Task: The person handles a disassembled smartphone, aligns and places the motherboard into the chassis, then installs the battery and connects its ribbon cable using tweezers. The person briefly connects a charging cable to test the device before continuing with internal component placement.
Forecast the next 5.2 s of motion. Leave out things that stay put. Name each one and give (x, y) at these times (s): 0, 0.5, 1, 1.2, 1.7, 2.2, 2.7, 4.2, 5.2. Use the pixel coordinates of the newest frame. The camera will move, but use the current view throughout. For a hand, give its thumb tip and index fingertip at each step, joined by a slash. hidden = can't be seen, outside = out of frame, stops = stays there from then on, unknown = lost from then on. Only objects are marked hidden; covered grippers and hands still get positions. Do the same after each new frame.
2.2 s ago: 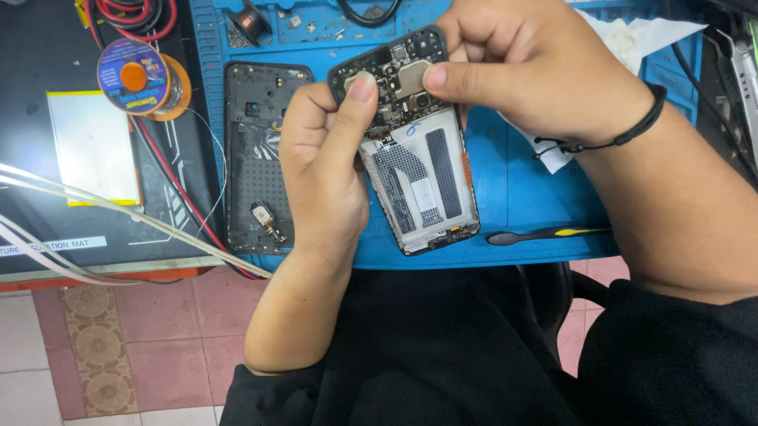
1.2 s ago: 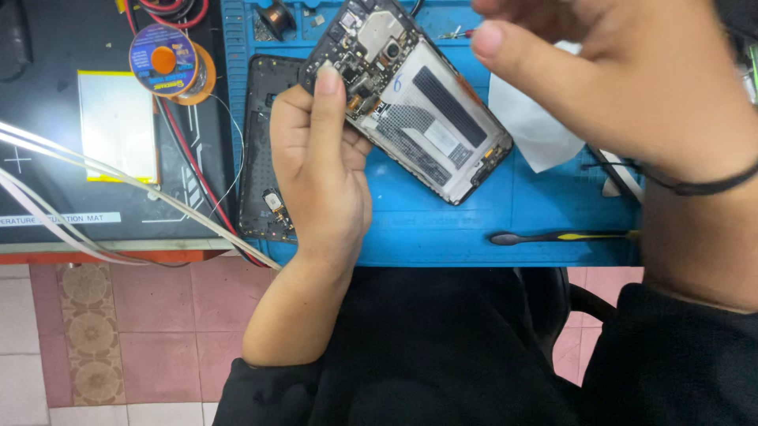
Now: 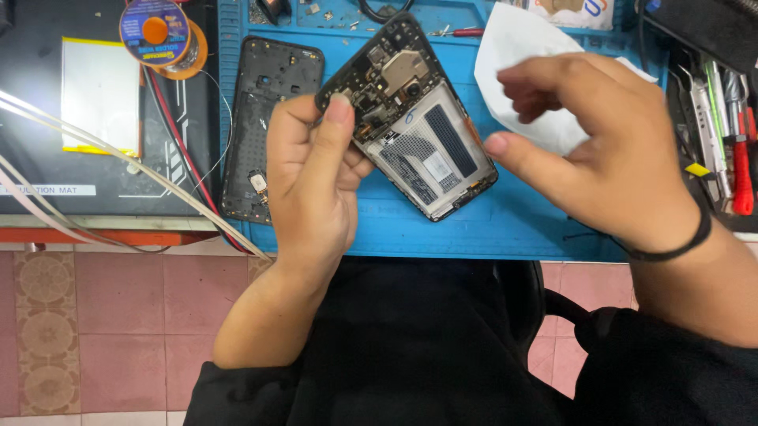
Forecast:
opened smartphone: (409, 121) (440, 107) (473, 121) (478, 123) (466, 121) (436, 152) (449, 151) stops
white phone battery with yellow edges: (101, 98) (101, 98) (101, 98) (101, 98) (101, 98) (101, 98) (101, 98) (28, 181) (393, 200)
left hand: (332, 113)/(340, 107) (426, 150)/(391, 66) (440, 175)/(426, 87) (444, 174)/(428, 82) (437, 168)/(413, 78) (327, 235)/(320, 205) (254, 252)/(201, 248) (153, 287)/(105, 222) (415, 196)/(414, 165)
right hand: (503, 146)/(519, 90) (452, 110)/(457, 62) (451, 134)/(482, 26) (446, 129)/(479, 35) (443, 126)/(481, 9) (445, 151)/(454, 54) (371, 163)/(352, 81) (77, 187)/outside (430, 179)/(435, 107)

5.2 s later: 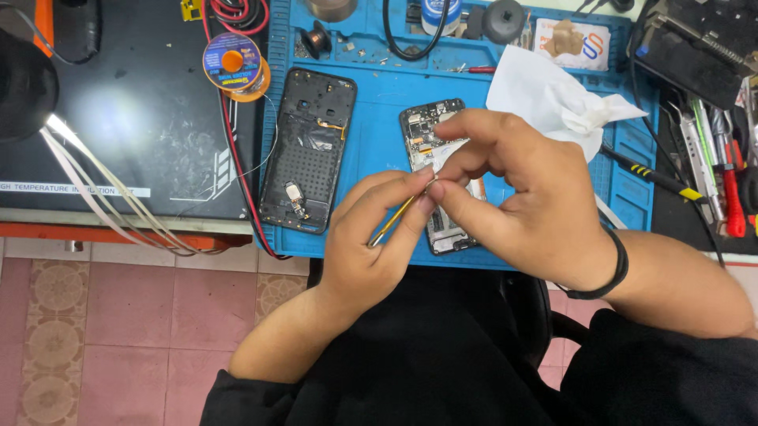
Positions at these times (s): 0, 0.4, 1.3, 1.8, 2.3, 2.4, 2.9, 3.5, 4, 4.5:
white phone battery with yellow edges: (409, 204) (415, 233) (397, 226) (419, 213) (507, 198) (514, 189) (479, 193) (467, 196) stops
left hand: (427, 202)/(427, 173) (433, 214)/(440, 187) (431, 225)/(428, 193) (407, 174)/(409, 144) (446, 216)/(394, 148) (455, 233)/(411, 155) (465, 240)/(432, 159) (455, 233)/(420, 159) (456, 236)/(434, 174) (458, 235)/(438, 179)
right hand: (441, 185)/(447, 124) (462, 216)/(464, 150) (710, 251)/(740, 251) (658, 244)/(666, 248) (542, 224)/(537, 208) (547, 217)/(545, 201) (514, 216)/(511, 205) (494, 217)/(495, 184) (489, 220)/(490, 200) (486, 212)/(497, 201)

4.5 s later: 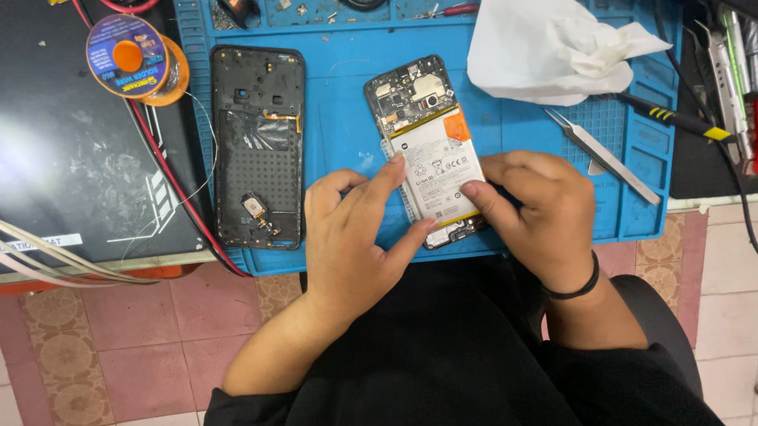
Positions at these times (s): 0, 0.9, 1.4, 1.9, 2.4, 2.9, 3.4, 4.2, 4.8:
opened smartphone: (424, 150) (424, 150) (422, 147) (427, 147) (427, 128) (445, 161) (452, 165) (457, 168) (458, 164)
white phone battery with yellow edges: (437, 168) (431, 165) (431, 166) (433, 170) (430, 167) (437, 195) (437, 199) stops
left hand: (429, 221)/(397, 158) (431, 223)/(407, 169) (432, 226)/(414, 192) (426, 228)/(414, 197) (435, 214)/(403, 136) (429, 218)/(422, 166) (431, 217)/(425, 165) (433, 220)/(429, 169) (434, 220)/(429, 158)
right hand: (463, 186)/(476, 171) (451, 191)/(473, 155) (440, 195)/(470, 156) (457, 186)/(475, 147) (465, 196)/(481, 155) (534, 136)/(507, 126) (502, 154)/(502, 129) (493, 159)/(506, 130) (491, 164)/(486, 121)

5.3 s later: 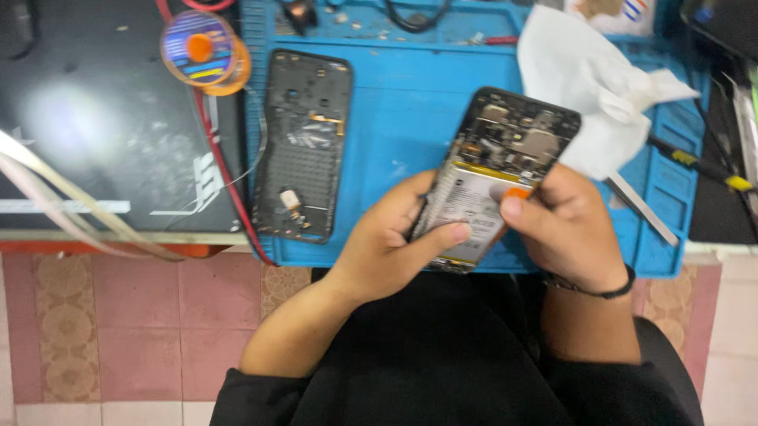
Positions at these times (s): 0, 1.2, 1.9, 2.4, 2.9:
opened smartphone: (491, 180) (476, 173) (476, 171) (469, 161) (486, 153)
white phone battery with yellow edges: (476, 215) (468, 193) (460, 194) (449, 175) (473, 162)
white charging cable: (89, 204) (155, 203) (155, 203) (144, 276) (153, 279)
left hand: (464, 230)/(467, 172) (184, 253)/(174, 250) (210, 273)/(206, 270) (316, 299)/(331, 288) (341, 230)/(340, 200)
right hand: (508, 198)/(496, 166) (505, 192)/(495, 183) (497, 198)/(487, 185) (478, 181)/(469, 160) (506, 175)/(487, 132)

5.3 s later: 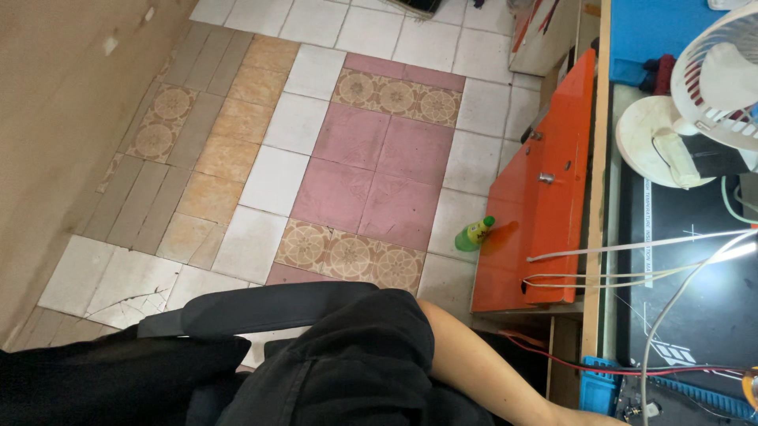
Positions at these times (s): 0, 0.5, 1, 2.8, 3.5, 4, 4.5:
white charging cable: hidden (628, 360) (743, 380) hidden hidden (678, 295) (688, 366)

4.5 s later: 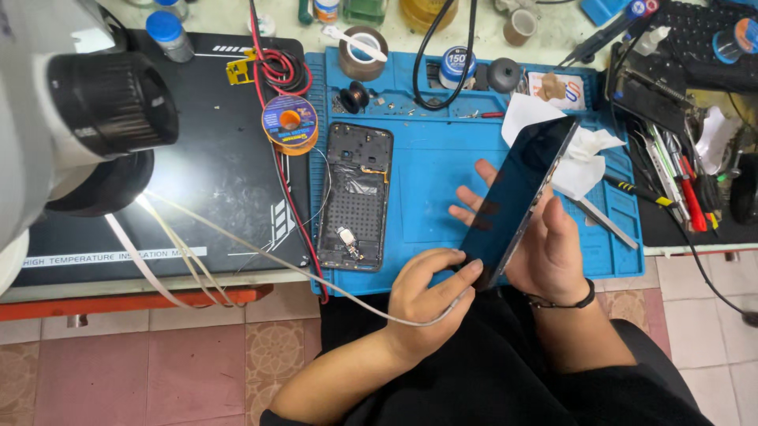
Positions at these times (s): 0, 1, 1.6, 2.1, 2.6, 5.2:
opened smartphone: (519, 201) (534, 193) (542, 205) (531, 196) (527, 194) (544, 130)
left hand: (469, 284)/(478, 263) (483, 289)/(475, 260) (473, 287)/(438, 245) (477, 291)/(442, 242) (467, 284)/(454, 273) unknown
right hand: (563, 199)/(503, 154) (570, 205)/(509, 145) (582, 227)/(509, 160) (579, 196)/(507, 145) (580, 182)/(502, 148) (566, 113)/(529, 73)

